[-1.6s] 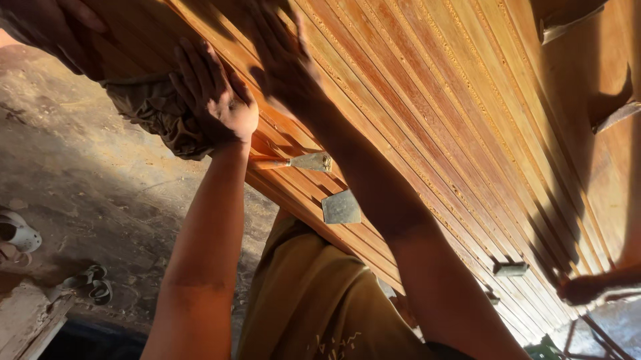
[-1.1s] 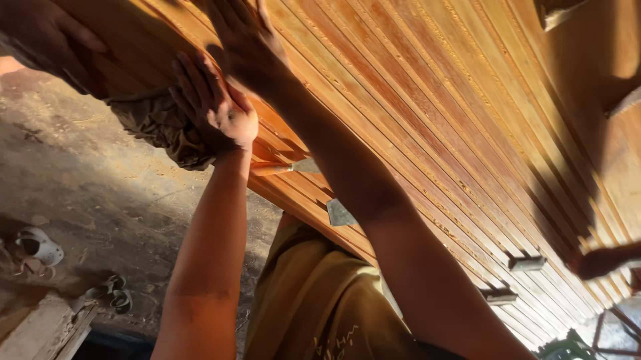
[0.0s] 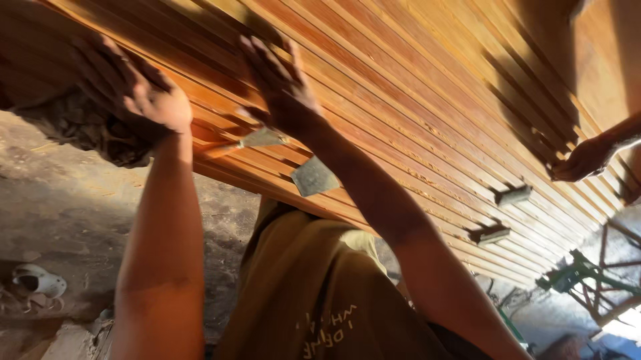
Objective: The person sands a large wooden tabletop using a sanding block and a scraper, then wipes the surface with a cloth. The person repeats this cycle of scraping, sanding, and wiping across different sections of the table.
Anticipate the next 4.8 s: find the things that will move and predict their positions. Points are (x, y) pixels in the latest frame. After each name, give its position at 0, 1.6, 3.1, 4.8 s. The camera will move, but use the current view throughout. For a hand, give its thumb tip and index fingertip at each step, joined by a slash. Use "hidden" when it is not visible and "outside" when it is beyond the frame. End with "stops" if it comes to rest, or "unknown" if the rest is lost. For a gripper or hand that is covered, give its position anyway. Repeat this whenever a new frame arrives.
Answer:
crumpled beige cloth: (90, 128) hidden (141, 125) (405, 136)
left hand: (134, 59)/(88, 23) (286, 107)/(275, 69) (222, 102)/(175, 72) (415, 139)/(431, 133)
right hand: (247, 116)/(251, 55) (349, 168)/(360, 124) (300, 107)/(286, 76) (396, 247)/(398, 240)

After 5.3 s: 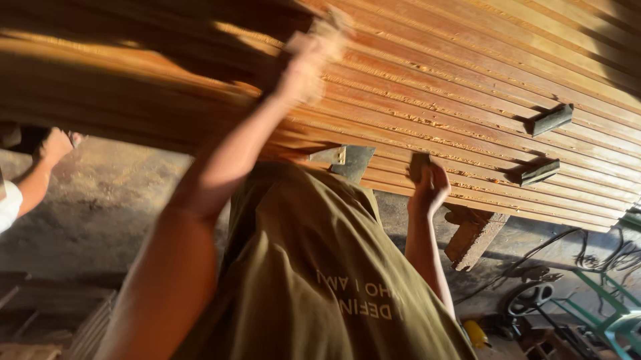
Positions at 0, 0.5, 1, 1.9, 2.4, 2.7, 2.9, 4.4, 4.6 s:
crumpled beige cloth: (322, 45) (94, 86) (96, 89) (103, 88) (101, 86) (91, 81) (91, 79) (339, 96) (297, 74)
small brown sanding block: (420, 165) hidden hidden hidden hidden hidden hidden hidden (436, 135)
left hand: (319, 40)/(333, 29) (77, 70)/(30, 54) (89, 82)/(46, 67) (88, 78)/(51, 70) (95, 78)/(59, 75) (96, 85)/(59, 76) (94, 85)/(64, 80) (338, 124)/(341, 94) (286, 67)/(291, 67)
right hand: (427, 166)/(424, 160) (306, 117)/(283, 95) (235, 129)/(227, 78) (290, 137)/(283, 90) (265, 130)/(247, 79) (229, 128)/(205, 73) (242, 133)/(219, 77) (391, 138)/(393, 129) (424, 142)/(425, 133)

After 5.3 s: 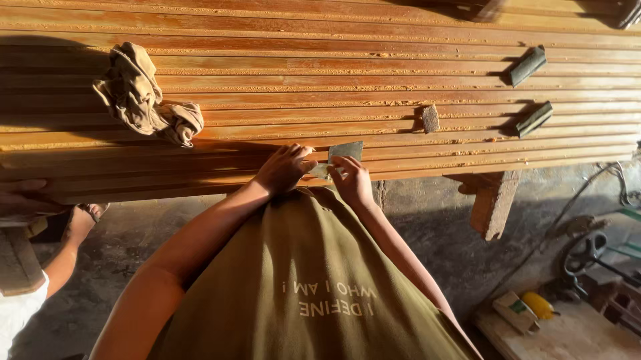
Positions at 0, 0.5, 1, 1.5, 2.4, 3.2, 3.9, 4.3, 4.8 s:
putty knife with orange handle: (317, 171) (299, 137) (295, 115) (288, 113) (289, 112) (290, 110) (291, 111) (295, 107) (297, 104)
left hand: (307, 169)/(315, 163) (313, 143)/(296, 116) (298, 132)/(285, 107) (280, 130)/(280, 104) (282, 126)/(281, 100) (283, 125)/(282, 99) (285, 126)/(284, 99) (285, 121)/(285, 96) (287, 121)/(288, 96)
right hand: (329, 168)/(332, 158) (298, 169)/(310, 151) (293, 149)/(306, 120) (279, 143)/(292, 119) (282, 140)/(289, 118) (283, 138)/(290, 116) (285, 137)/(291, 116) stops

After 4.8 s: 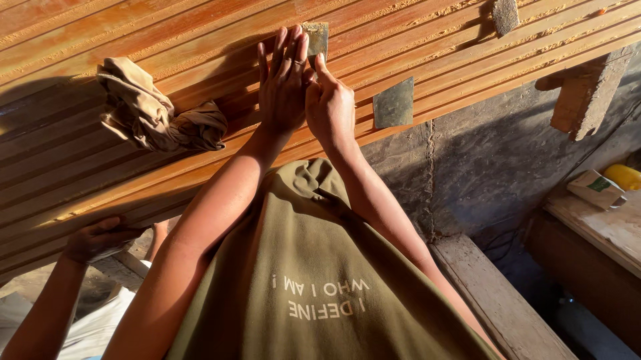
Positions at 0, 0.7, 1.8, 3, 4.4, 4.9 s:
putty knife with orange handle: (316, 44) (309, 67) (305, 61) stops
left hand: (309, 70)/(301, 36) (294, 78)/(294, 58) (296, 65)/(296, 45) (296, 60)/(294, 44) stops
right hand: (318, 90)/(318, 58) (303, 93)/(310, 78) (300, 79)/(288, 74) (299, 75)/(286, 75) stops

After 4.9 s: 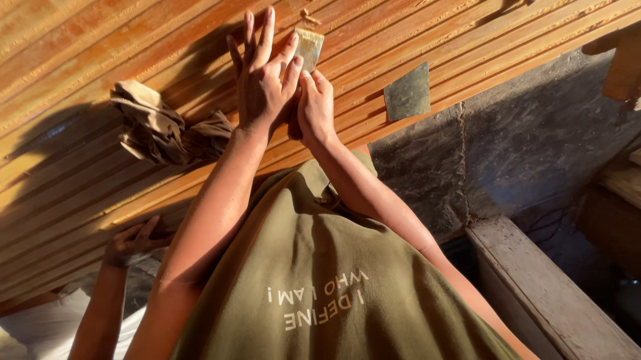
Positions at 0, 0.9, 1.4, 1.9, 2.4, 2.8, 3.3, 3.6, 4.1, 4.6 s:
putty knife with orange handle: (307, 53) (308, 51) (308, 50) (307, 52) (306, 48) (301, 52) (300, 52) (306, 48) (351, 95) (436, 134)
left hand: (300, 54)/(297, 37) (300, 53)/(294, 37) (301, 52)/(296, 34) (299, 51)/(295, 37) (292, 53)/(296, 36) (292, 51)/(294, 38) (285, 53)/(291, 38) (297, 50)/(300, 32) (297, 35)/outside (354, 72)/(352, 19)
right hand: (306, 68)/(293, 72) (305, 67)/(291, 70) (307, 66)/(293, 66) (302, 67)/(289, 71) (298, 67)/(286, 70) (296, 66)/(284, 64) (293, 68)/(280, 71) (299, 61)/(287, 63) (349, 108)/(340, 117) (426, 145)/(416, 150)

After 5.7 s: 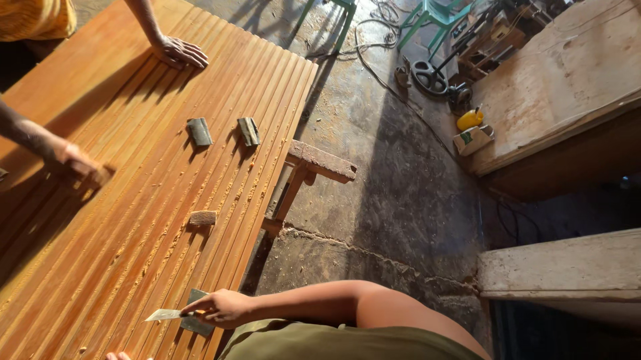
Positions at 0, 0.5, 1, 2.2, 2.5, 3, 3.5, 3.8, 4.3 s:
putty knife with orange handle: (172, 314) (134, 329) (135, 338) (138, 339) (139, 338) (139, 337) (144, 334) stops
left hand: (156, 335)/(133, 321) outside (160, 350)/(126, 345) (166, 347)/(128, 346) (165, 347)/(128, 346) (168, 341)/(128, 343) (168, 345)/(134, 341) stops
right hand: (202, 320)/(185, 315) (163, 327)/(148, 321) (165, 343)/(147, 333) (159, 348)/(145, 339) (159, 348)/(146, 341) (153, 348)/(141, 337) (159, 344)/(149, 335) stops

